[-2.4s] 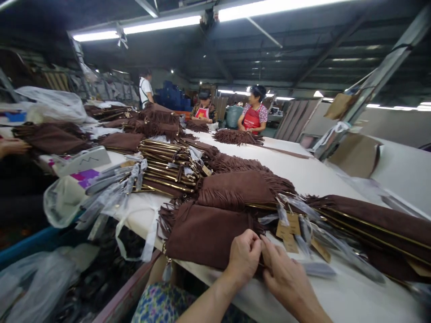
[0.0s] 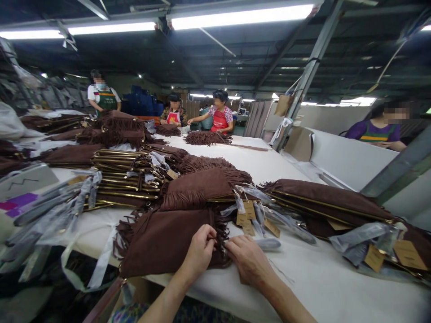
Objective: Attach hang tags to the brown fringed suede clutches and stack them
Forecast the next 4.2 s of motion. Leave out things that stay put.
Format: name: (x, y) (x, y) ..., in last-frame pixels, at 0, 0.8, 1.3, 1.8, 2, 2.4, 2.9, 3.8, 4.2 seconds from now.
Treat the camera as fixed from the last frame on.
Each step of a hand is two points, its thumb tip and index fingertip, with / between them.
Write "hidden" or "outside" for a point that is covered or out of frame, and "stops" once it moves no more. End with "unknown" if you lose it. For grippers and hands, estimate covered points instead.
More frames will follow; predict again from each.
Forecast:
kraft paper hang tag: (260, 269) (251, 274) stops
plastic-wrapped wrist strap: (265, 243) (263, 236) (275, 248) (275, 244) (276, 241) (276, 241) (276, 239) hidden hidden
left hand: (212, 242)/(217, 240) (227, 250)/(229, 251) (223, 249)/(226, 248) (226, 241)/(228, 248) (230, 242)/(233, 247) (226, 234)/(229, 244) (226, 233)/(227, 242) stops
right hand: (231, 251)/(226, 250) (237, 246)/(236, 250) (234, 246)/(225, 244) (238, 240)/(235, 247) (240, 246)/(235, 249) (238, 241)/(234, 243) (240, 243)/(235, 248) (232, 236)/(228, 239) (228, 231)/(224, 236)

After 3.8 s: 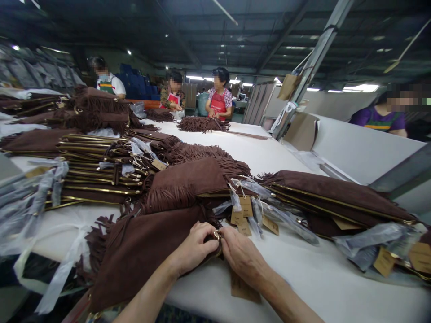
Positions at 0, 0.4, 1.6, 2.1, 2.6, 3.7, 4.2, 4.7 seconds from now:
brown fringed suede clutch: (148, 253) (147, 255) (161, 254) (177, 258) (165, 239) (169, 241) (171, 246) (172, 250)
left hand: (217, 243)/(217, 246) (218, 240)/(215, 246) (150, 312)/outside (161, 180)/(155, 190) (166, 215)/(173, 214) (208, 217)/(209, 219) (210, 211)/(209, 214) (215, 213)/(209, 218)

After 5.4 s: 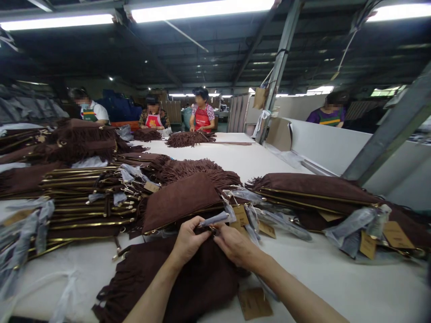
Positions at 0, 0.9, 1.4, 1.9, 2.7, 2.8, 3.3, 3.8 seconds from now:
brown fringed suede clutch: (174, 278) (173, 284) (171, 288) (168, 283) (164, 280) (164, 280) (164, 280) (171, 277)
kraft paper hang tag: (255, 303) (255, 303) (255, 303) (258, 301) (350, 315) (301, 290) hidden hidden
plastic-wrapped wrist strap: (267, 289) (256, 286) (265, 298) (273, 263) stops
left hand: (210, 232)/(210, 229) (211, 233)/(210, 232) (207, 234)/(209, 234) (210, 230)/(209, 215) (264, 308)/(270, 321) (252, 293)/(259, 306) (230, 254)/(227, 257) (216, 231)/(213, 234)
right hand: (217, 238)/(210, 229) (219, 232)/(218, 236) (222, 235)/(220, 237) outside/(252, 295) (344, 308)/(324, 303) (321, 299)/(311, 280) (235, 258)/(231, 266) (228, 233)/(226, 237)

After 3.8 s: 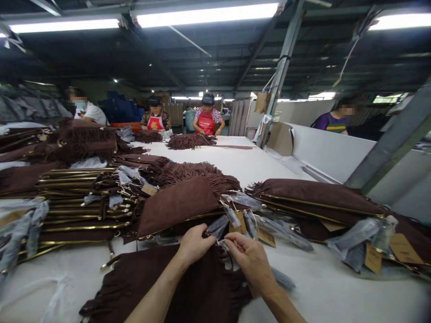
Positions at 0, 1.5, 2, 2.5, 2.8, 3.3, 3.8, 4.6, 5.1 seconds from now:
brown fringed suede clutch: (165, 285) (168, 283) (160, 288) (147, 296) outside hidden hidden hidden hidden
plastic-wrapped wrist strap: (280, 278) (280, 278) (266, 263) (252, 249) (233, 275) outside outside outside outside

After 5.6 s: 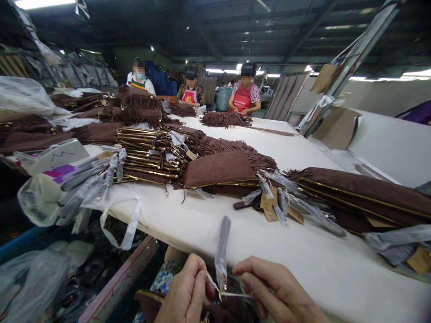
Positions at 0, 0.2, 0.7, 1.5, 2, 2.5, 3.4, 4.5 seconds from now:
brown fringed suede clutch: (212, 314) (212, 314) (212, 314) (212, 314) (212, 314) (212, 314) (203, 301) (232, 207)
kraft paper hang tag: hidden hidden hidden hidden (237, 248) (228, 259) (201, 260) (282, 199)
plastic-wrapped wrist strap: (222, 244) (222, 244) (222, 244) (222, 244) (222, 244) (222, 244) (252, 233) (355, 226)
left hand: (209, 272)/(212, 291) (217, 273)/(215, 291) (233, 282)/(232, 289) (229, 272)/(226, 283) (213, 258)/(209, 264) (211, 262)/(209, 269) (202, 253)/(198, 249) (209, 205)/(218, 204)
right hand: (240, 280)/(232, 285) (223, 283)/(223, 294) (221, 259)/(223, 266) (233, 263)/(233, 259) (284, 287)/(244, 250) unknown

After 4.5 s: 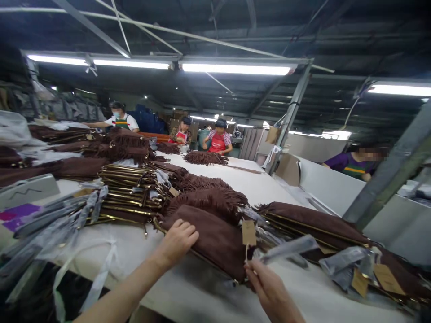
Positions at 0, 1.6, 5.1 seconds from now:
left hand: (190, 243)/(199, 242) (123, 252)/(128, 239) outside
right hand: (247, 267)/(250, 279) (146, 278)/(148, 274) unknown

